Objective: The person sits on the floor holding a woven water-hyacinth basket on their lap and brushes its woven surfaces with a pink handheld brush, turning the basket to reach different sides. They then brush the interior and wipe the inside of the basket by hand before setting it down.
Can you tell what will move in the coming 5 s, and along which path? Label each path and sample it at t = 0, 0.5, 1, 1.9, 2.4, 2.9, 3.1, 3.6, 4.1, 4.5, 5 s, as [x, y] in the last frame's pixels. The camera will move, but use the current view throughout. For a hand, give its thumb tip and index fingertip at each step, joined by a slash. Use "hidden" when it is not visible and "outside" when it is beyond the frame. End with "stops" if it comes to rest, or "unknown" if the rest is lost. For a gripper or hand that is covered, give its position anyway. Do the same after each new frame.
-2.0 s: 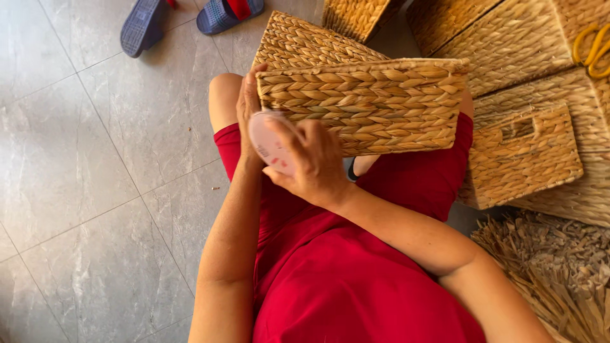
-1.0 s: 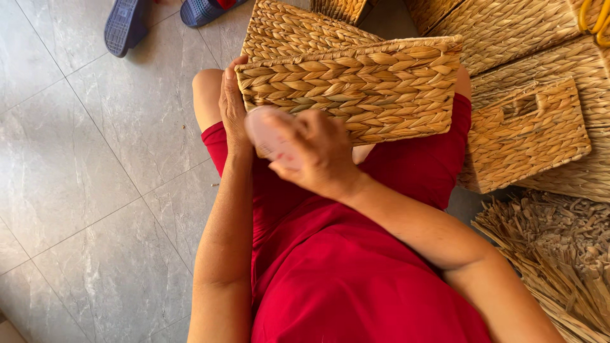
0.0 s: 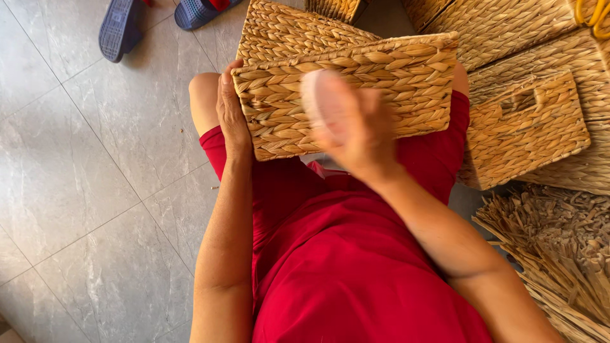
woven water-hyacinth basket: [347, 95] [347, 97] [337, 96] [328, 102] [418, 94] [381, 104] [385, 106] [381, 110] [377, 104] stops
pink oval scrub brush: [325, 106] [309, 127] [440, 108] [470, 123] [543, 104] [494, 104] [383, 117] [458, 105] [337, 127] [441, 105] [380, 128]
left hand: [221, 77]/[241, 61] [223, 76]/[244, 61] [222, 65]/[230, 52] [469, 51]/[448, 36] [355, 13]/[371, 11] [310, 40]/[319, 57] [319, 39]/[313, 71] [322, 55]/[319, 81] [316, 48]/[319, 66] [322, 49]/[319, 76] [317, 50]/[312, 78]
right hand: [319, 130]/[338, 80] [310, 146]/[323, 99] [409, 126]/[460, 87] [472, 128]/[499, 99] [551, 129]/[554, 71] [485, 117]/[525, 76] [374, 147]/[412, 89] [421, 123]/[481, 75] [331, 152]/[352, 101] [410, 126]/[468, 78] [365, 150]/[397, 100]

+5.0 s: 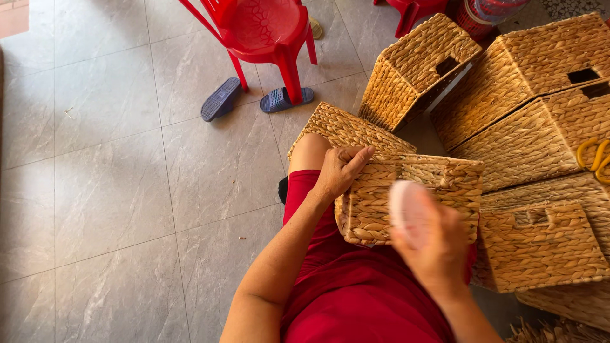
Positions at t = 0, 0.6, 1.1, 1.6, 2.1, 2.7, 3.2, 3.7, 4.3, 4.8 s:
pink oval scrub brush: [411, 214] [348, 226] [473, 224] [393, 217] [386, 224] [489, 216] [377, 215] [394, 220] [491, 212] [374, 204]
left hand: [370, 149]/[360, 167] [365, 143]/[354, 160] [365, 144]/[371, 158] [359, 142]/[367, 156] [361, 143]/[371, 157] [365, 143]/[375, 156] [362, 143]/[371, 156] [365, 145]/[375, 157] [367, 145]/[377, 156] [360, 144]/[370, 155]
right hand: [395, 231]/[427, 194] [344, 251]/[356, 207] [443, 236]/[491, 206] [380, 240]/[406, 198] [373, 243]/[400, 202] [453, 230]/[504, 197] [368, 236]/[391, 196] [381, 240]/[408, 198] [459, 223]/[509, 193] [363, 223]/[390, 181]

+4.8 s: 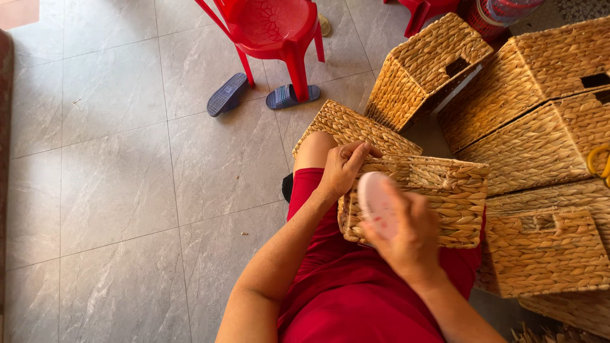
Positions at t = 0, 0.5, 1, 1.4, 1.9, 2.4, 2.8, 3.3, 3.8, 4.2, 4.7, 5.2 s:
pink oval scrub brush: [379, 205] [409, 205] [478, 205] [390, 206] [488, 213] [359, 224] [492, 226] [380, 227] [388, 224] [438, 215] [366, 206] [493, 210]
right hand: [368, 224]/[397, 182] [388, 221]/[426, 184] [448, 218]/[499, 187] [373, 224]/[405, 185] [450, 225]/[503, 192] [353, 246]/[369, 202] [457, 237]/[510, 208] [372, 248]/[396, 209] [375, 240]/[401, 199] [418, 233]/[456, 194] [356, 223]/[382, 182] [459, 220]/[512, 191]

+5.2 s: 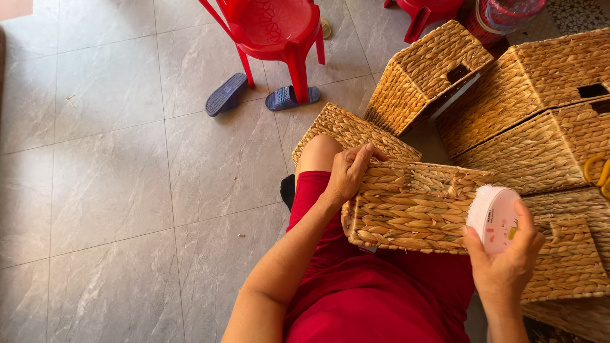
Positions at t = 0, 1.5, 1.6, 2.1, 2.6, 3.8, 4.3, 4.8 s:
pink oval scrub brush: [494, 218] [480, 213] [500, 219] [374, 223] [405, 227] [430, 213] [363, 208] [507, 212]
right hand: [460, 227]/[513, 199] [450, 224]/[500, 195] [462, 227]/[517, 201] [365, 245]/[388, 201] [388, 245]/[420, 205] [410, 232]/[445, 194] [352, 227]/[383, 186] [468, 219]/[525, 200]

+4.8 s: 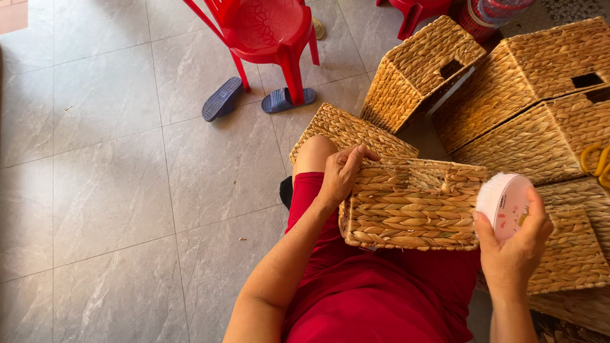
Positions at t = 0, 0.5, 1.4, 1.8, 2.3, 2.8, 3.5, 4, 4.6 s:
woven water-hyacinth basket: [414, 204] [407, 203] [408, 202] [409, 200] [380, 199] [394, 196] stops
pink oval scrub brush: [504, 206] [356, 208] [377, 220] [473, 224] [451, 235] [526, 199] [424, 183] [460, 187] [331, 191]
left hand: [361, 146]/[375, 159] [352, 143]/[368, 156] [359, 146]/[369, 158] [395, 155]/[388, 157] [429, 171]/[404, 175] [310, 133]/[312, 158] [315, 142]/[324, 168] [328, 147]/[325, 168] [321, 140]/[320, 163]
right hand: [466, 214]/[522, 193] [343, 229]/[370, 185] [365, 244]/[389, 202] [450, 237]/[501, 211] [451, 246]/[472, 213] [537, 213]/[549, 183] [406, 200]/[442, 168] [433, 196]/[472, 169] [327, 210]/[344, 167]

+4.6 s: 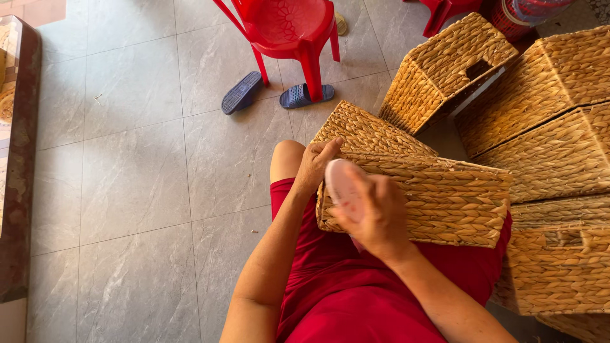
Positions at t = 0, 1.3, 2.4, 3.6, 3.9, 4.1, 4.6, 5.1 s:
pink oval scrub brush: [346, 191] [486, 195] [350, 213] [392, 205] [512, 211] [417, 197] [488, 194] [352, 185]
left hand: [339, 138]/[336, 161] [347, 141]/[345, 160] [343, 138]/[338, 159] [342, 139]/[341, 158] [346, 140]/[349, 158] [343, 138]/[346, 156] [341, 140]/[346, 156] [338, 137]/[341, 156]
right hand: [341, 209]/[361, 167] [457, 204]/[509, 180] [341, 233]/[359, 191] [380, 225]/[405, 187] [477, 217]/[531, 194] [397, 210]/[436, 176] [456, 202]/[504, 175] [344, 203]/[368, 161]

